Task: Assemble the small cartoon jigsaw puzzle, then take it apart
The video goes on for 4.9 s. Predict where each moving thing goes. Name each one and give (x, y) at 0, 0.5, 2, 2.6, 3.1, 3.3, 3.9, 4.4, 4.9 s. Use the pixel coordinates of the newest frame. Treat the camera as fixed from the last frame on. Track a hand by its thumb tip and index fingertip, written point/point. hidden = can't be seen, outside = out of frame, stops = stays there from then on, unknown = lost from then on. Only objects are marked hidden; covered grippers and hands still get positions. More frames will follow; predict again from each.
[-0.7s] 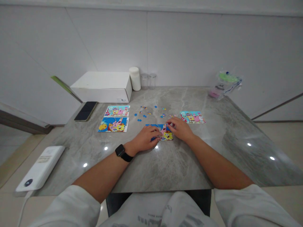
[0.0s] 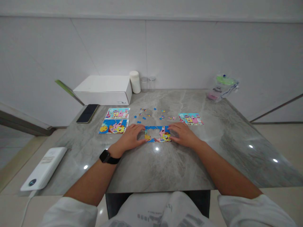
small pinkish jigsaw piece: hidden hidden hidden hidden hidden (174, 130) (177, 131) (163, 133) (161, 135)
left hand: (147, 140)/(147, 130) (149, 142)/(149, 130) (137, 126)/(139, 123) (137, 126)/(139, 124) (136, 126)/(139, 125) (136, 126)/(139, 125) (137, 126)/(139, 126) (154, 140)/(156, 141) (157, 145)/(160, 143)
right hand: (170, 138)/(166, 130) (169, 142)/(165, 132) (175, 127)/(175, 126) (178, 128)/(175, 126) (176, 129)/(175, 127) (176, 129)/(177, 128) (178, 132)/(177, 132) (165, 133)/(164, 133) (161, 135)/(160, 136)

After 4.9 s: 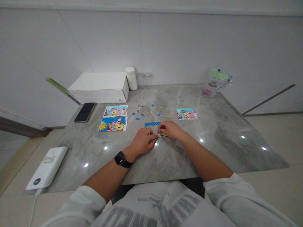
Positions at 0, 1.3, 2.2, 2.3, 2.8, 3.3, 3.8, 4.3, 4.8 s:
left hand: (156, 140)/(159, 138) (157, 141)/(159, 139) (156, 141)/(159, 139) (156, 141)/(159, 139) (156, 141)/(160, 139) (156, 141)/(160, 139) (157, 141)/(160, 140) (147, 128)/(151, 127) (140, 120)/(140, 114)
right hand: (159, 131)/(159, 131) (159, 131)/(159, 132) (162, 129)/(162, 129) (161, 131)/(160, 131) (162, 133)/(158, 135) (161, 135)/(160, 133) (162, 136)/(161, 133) (162, 134)/(160, 133) (171, 118)/(169, 117)

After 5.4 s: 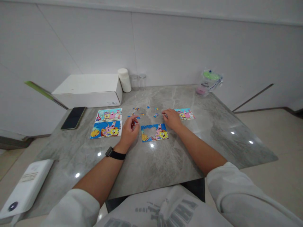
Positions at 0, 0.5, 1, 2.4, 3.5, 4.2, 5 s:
small pink jigsaw piece: (168, 115) (168, 115) (168, 117) (156, 129) (157, 127) (154, 133) (157, 133)
left hand: (138, 124)/(138, 117) (139, 125)/(139, 118) (140, 126)/(142, 119) (154, 144)/(157, 142) stops
right hand: (164, 116)/(162, 114) (171, 110)/(166, 109) (168, 117)/(168, 116) (157, 130)/(155, 130) (157, 128)/(156, 128) (155, 133)/(155, 133) (159, 135)/(159, 135)

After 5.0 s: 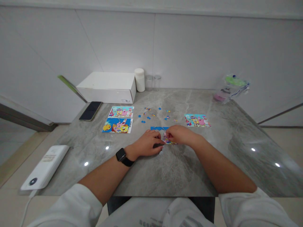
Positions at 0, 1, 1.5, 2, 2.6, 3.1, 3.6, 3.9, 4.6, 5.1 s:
left hand: (163, 149)/(166, 146) (163, 143)/(165, 141) (149, 129)/(153, 123) (147, 128)/(148, 120) (144, 127)/(145, 118) (145, 127)/(147, 118) stops
right hand: (169, 139)/(168, 139) (174, 129)/(173, 129) (185, 114)/(184, 115) (181, 119)/(178, 119) (179, 124)/(178, 123) (179, 123)/(175, 122) (180, 124)/(178, 124) (180, 124)/(176, 122) (182, 122)/(181, 122) (182, 122)/(178, 122)

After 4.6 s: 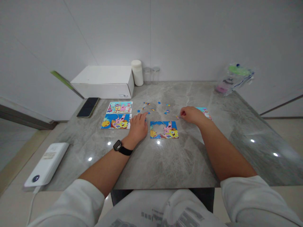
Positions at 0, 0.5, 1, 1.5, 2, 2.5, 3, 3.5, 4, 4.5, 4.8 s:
small pink patterned jigsaw piece: (179, 117) (180, 117) (179, 117) (178, 117) (179, 117) (178, 118) (180, 119) (175, 120) (163, 126) (164, 129) (165, 129)
left hand: (146, 123)/(148, 113) (145, 123)/(148, 114) (145, 123)/(148, 114) (146, 123)/(148, 114) (146, 124)/(148, 114) (147, 124)/(148, 114) (150, 125)/(151, 116) (164, 148)/(164, 148) (163, 148)/(163, 148) (162, 145)/(162, 143) (161, 144)/(162, 142)
right hand: (183, 116)/(181, 116) (183, 116)/(178, 116) (178, 118)/(178, 117) (181, 116)/(177, 116) (178, 119)/(179, 118) (181, 119)/(179, 119) (182, 121)/(179, 121) (177, 121)/(175, 120) (166, 127)/(162, 127) (166, 128)/(164, 129) (165, 129)/(165, 129)

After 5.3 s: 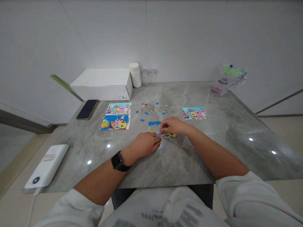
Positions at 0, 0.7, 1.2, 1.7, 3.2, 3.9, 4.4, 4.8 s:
small blue and white jigsaw piece: (166, 112) (166, 112) (166, 112) (166, 112) (166, 112) (166, 112) (167, 111) (175, 108)
left hand: (160, 144)/(159, 143) (160, 144)/(159, 143) (160, 144)/(160, 143) (152, 131)/(154, 126) (150, 133)/(153, 127) (148, 128)/(154, 126) (148, 125)/(154, 123) (150, 127)/(156, 125)
right hand: (162, 131)/(162, 132) (162, 131)/(162, 131) (162, 132)/(161, 131) (170, 128)/(170, 123) (175, 133)/(172, 124) (172, 115)/(171, 114) (168, 112)/(166, 111) (174, 111)/(173, 110)

